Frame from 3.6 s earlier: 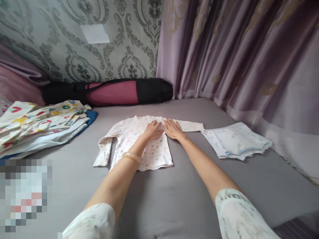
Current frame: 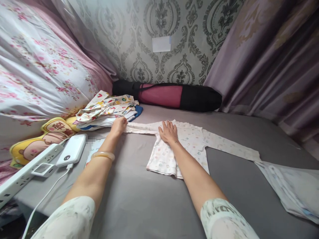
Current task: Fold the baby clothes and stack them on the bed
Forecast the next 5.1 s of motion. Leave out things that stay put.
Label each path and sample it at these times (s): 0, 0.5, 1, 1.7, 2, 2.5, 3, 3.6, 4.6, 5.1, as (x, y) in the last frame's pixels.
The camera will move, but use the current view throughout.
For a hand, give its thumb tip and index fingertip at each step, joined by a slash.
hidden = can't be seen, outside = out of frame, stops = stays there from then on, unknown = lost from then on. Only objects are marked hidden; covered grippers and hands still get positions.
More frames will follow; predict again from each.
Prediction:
left hand: (127, 123)/(128, 122) (129, 123)/(129, 123) (157, 131)/(158, 129) (137, 129)/(135, 125) (137, 128)/(135, 123) (148, 142)/(144, 145) (155, 159)/(148, 162) (151, 158)/(151, 150) (173, 152)/(169, 141) (173, 152)/(168, 142)
right hand: (160, 127)/(163, 122) (160, 127)/(163, 122) (162, 127)/(163, 122) (162, 128)/(163, 122) (165, 127)/(166, 122) (206, 156)/(205, 156) (206, 172)/(205, 173) (211, 175)/(206, 163) (183, 155)/(186, 145) (185, 154)/(190, 145)

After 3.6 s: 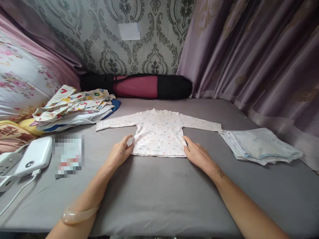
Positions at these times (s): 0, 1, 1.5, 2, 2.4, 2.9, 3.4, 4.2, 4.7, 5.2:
pale pink patterned baby shirt: (159, 132) (160, 132) (160, 132) (160, 132) (160, 132) (160, 132) (160, 132) (165, 128) (164, 129) (163, 131)
left hand: (133, 145)/(134, 138) (155, 136)/(151, 128) (154, 136)/(150, 129) (153, 136)/(149, 128) (169, 133)/(166, 126) (174, 136)/(172, 128) (175, 129)/(171, 127) (183, 124)/(180, 115) (180, 120)/(177, 112) (149, 114)/(150, 114)
right hand: (187, 147)/(183, 139) (163, 137)/(166, 129) (165, 136)/(170, 128) (166, 136)/(172, 128) (190, 119)/(186, 120) (208, 122)/(213, 121) (215, 126)/(215, 124) (212, 101)/(215, 102) (193, 98)/(194, 98) unknown

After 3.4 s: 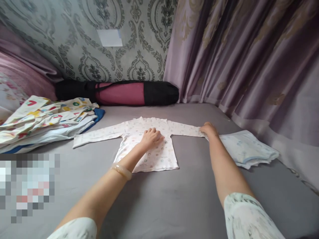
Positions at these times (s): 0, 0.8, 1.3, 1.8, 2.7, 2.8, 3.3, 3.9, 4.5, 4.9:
left hand: (163, 138)/(159, 136) (171, 132)/(168, 121) (168, 128)/(165, 119) (135, 123)/(136, 123) (133, 125)/(136, 122) (133, 125)/(135, 122) (134, 130)/(134, 130) (120, 126)/(119, 126) (99, 130)/(95, 130) (87, 135)/(75, 138)
right hand: (202, 131)/(202, 129) (196, 108)/(199, 109) (178, 105)/(179, 106) unknown

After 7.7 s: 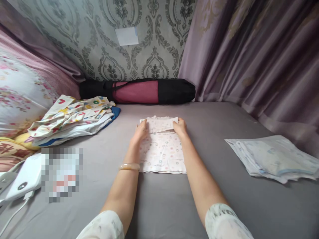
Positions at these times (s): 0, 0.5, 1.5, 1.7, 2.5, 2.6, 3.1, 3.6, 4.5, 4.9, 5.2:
left hand: (145, 130)/(148, 120) (155, 124)/(157, 118) (155, 126)/(149, 121) (151, 124)/(146, 120) (160, 125)/(159, 119) (159, 125)/(158, 119) (158, 133)/(157, 124) (152, 151)/(154, 139) (157, 180)/(158, 159) (147, 174)/(152, 168) (145, 172)/(146, 172)
right hand: (175, 122)/(174, 120) (169, 122)/(168, 116) (165, 126)/(166, 121) (169, 125)/(172, 119) (164, 123)/(164, 118) (165, 124)/(165, 118) (165, 133)/(164, 125) (168, 149)/(165, 139) (159, 185)/(152, 168) (171, 179)/(164, 170) (183, 175)/(177, 171)

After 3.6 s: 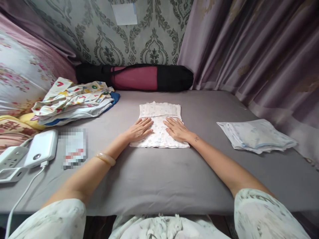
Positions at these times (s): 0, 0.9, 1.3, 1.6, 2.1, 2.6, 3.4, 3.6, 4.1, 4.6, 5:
pale pink patterned baby shirt: (159, 125) (159, 125) (159, 125) (160, 126) (160, 125) (161, 122) (161, 124) (161, 126) (162, 126) (161, 119) (161, 117)
left hand: (152, 130)/(154, 122) (157, 153)/(158, 137) (149, 148)/(153, 144) (147, 146)/(147, 147) (147, 142)/(145, 142) (147, 134)/(140, 139) (134, 140)/(141, 139) (132, 142)/(142, 141) (135, 135)/(139, 135) (140, 113)/(142, 113) (141, 108)/(144, 108)
right hand: (167, 129)/(164, 122) (160, 155)/(153, 144) (170, 150)/(164, 145) (180, 148)/(175, 146) (185, 142)/(177, 138) (182, 130)/(181, 135) (189, 139)/(181, 137) (193, 140)/(182, 138) (192, 137)/(185, 136) (183, 113)/(181, 114) (181, 109)/(182, 110)

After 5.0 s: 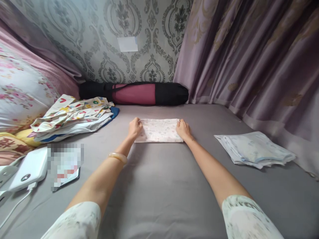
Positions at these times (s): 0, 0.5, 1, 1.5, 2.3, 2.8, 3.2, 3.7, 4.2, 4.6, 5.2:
left hand: (139, 123)/(141, 122) (141, 124)/(143, 122) (141, 122)/(139, 120) (156, 129)/(155, 123) (149, 127)/(143, 123) (148, 126)/(142, 121) (153, 129)/(148, 123) (157, 130)/(154, 124) (158, 129)/(158, 123) (155, 127)/(157, 123) (140, 123)/(143, 118)
right hand: (178, 123)/(178, 123) (178, 123)/(179, 124) (179, 123)/(181, 123) (158, 130)/(156, 124) (167, 127)/(172, 122) (169, 126)/(173, 121) (166, 128)/(169, 122) (162, 128)/(163, 122) (161, 128)/(161, 122) (160, 129)/(160, 123) (152, 129)/(154, 123)

